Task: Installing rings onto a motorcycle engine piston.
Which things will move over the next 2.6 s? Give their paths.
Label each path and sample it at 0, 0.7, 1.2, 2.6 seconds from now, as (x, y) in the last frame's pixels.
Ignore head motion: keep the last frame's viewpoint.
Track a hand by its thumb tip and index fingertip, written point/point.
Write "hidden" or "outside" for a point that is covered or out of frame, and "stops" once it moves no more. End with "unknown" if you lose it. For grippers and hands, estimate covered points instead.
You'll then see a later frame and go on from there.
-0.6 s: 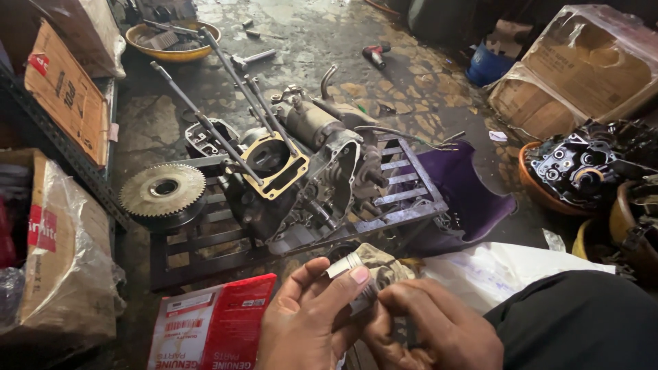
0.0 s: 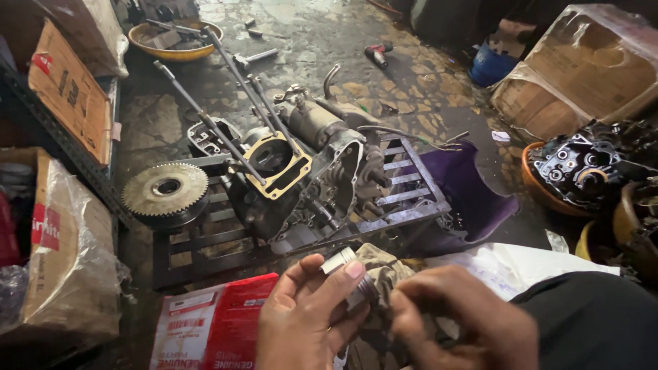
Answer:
silver engine piston with rings: (350, 277) (356, 282) (364, 285) (382, 292)
left hand: (348, 266)/(323, 262) (355, 272)/(331, 257) (365, 276)/(338, 259) (355, 268)/(360, 259)
right hand: (399, 308)/(406, 290) (389, 313)/(388, 304) (389, 312)/(392, 306) (419, 330)/(416, 310)

